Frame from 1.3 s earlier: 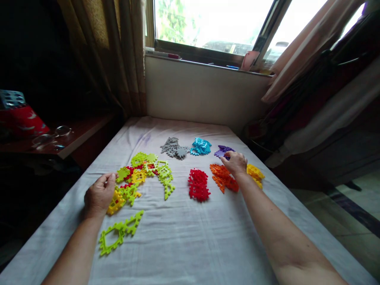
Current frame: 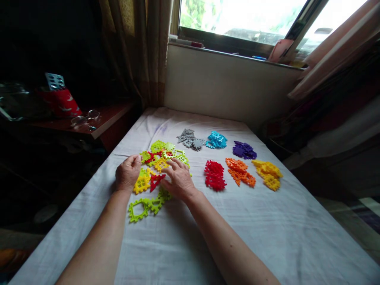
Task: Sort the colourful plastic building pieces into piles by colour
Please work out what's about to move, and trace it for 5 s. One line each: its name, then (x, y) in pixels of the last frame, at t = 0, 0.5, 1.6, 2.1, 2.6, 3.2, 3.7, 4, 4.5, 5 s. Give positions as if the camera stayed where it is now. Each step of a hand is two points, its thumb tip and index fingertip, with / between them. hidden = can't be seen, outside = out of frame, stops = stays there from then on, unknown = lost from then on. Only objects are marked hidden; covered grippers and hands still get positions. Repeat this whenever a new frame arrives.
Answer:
red triangle piece: (156, 182) (180, 165) hidden hidden hidden hidden hidden hidden hidden hidden
red square frame piece: hidden hidden hidden (169, 156) (169, 156) (200, 161) (211, 166) hidden hidden hidden
small red lattice piece: hidden hidden hidden hidden hidden (173, 157) (173, 157) (171, 157) (195, 158) (207, 170)
left hand: (139, 157)/(141, 158) (139, 157)/(140, 158) (145, 160)/(146, 162) (149, 166)/(148, 166) (147, 165)/(148, 167) (163, 166)/(164, 160) (152, 166)/(150, 162) (156, 168)/(155, 159) (155, 166)/(153, 163) (144, 162)/(145, 161)
right hand: (162, 181)/(161, 173) (181, 170)/(185, 168) (164, 164)/(166, 156) (172, 172)/(171, 171) (170, 168)/(167, 161) (206, 163)/(203, 159) (208, 163)/(206, 158) (177, 161)/(177, 159) (200, 164)/(198, 165) (201, 164)/(198, 165)

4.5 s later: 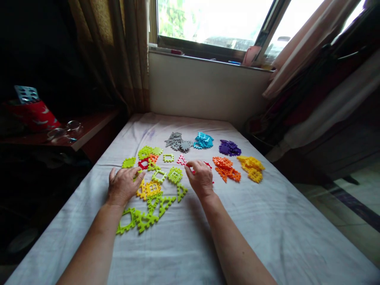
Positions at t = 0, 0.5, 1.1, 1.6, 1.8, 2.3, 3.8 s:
small red lattice piece: (182, 161) (194, 171) hidden hidden hidden hidden hidden
red square cut-out piece: (144, 164) (144, 164) (144, 164) (150, 156) (181, 159) hidden hidden
left hand: (142, 173)/(141, 170) (131, 170)/(132, 169) (123, 167)/(124, 165) (124, 168)/(125, 165) (125, 167)/(125, 165) (124, 166)/(126, 164) (133, 169)/(136, 167)
right hand: (187, 165)/(186, 167) (187, 166)/(186, 167) (150, 169)/(149, 170) (155, 161)/(155, 162) (183, 164)/(181, 164) (207, 172)/(206, 169) (179, 168)/(179, 166)

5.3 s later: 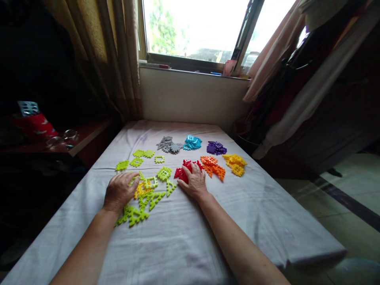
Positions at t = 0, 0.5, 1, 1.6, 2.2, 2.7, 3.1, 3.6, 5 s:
pile of red pieces: (186, 171) (187, 161) (189, 163) stops
lime green triangle piece: (170, 188) (170, 188) (169, 189) (179, 186) (190, 186) (193, 187) stops
yellow square frame piece: hidden hidden hidden hidden (107, 193) (172, 188) (189, 177) (243, 170) hidden
yellow triangle piece: hidden hidden hidden hidden hidden (135, 184) (135, 184) (135, 184) (166, 177)
left hand: (138, 177)/(138, 174) (142, 182)/(143, 179) (147, 201)/(146, 182) (130, 181)/(131, 178) (111, 192)/(105, 189) (164, 184)/(162, 180) (178, 181)/(176, 174) (116, 182)/(117, 177) (162, 178)/(161, 177)
right hand: (178, 180)/(182, 167) (179, 165)/(183, 155) (166, 197)/(168, 184) (177, 192)/(177, 182) (189, 190)/(187, 183) (183, 185)/(181, 178) (197, 175)/(195, 176) (249, 171)/(250, 170) (212, 170)/(209, 169)

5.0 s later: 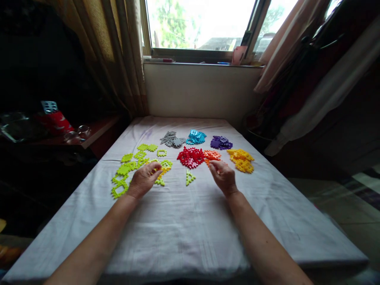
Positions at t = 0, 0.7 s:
yellow triangle piece: (164, 169) (192, 175)
left hand: (161, 170)/(160, 169) (188, 174)/(190, 171)
right hand: (211, 164)/(209, 163) (196, 172)/(195, 175)

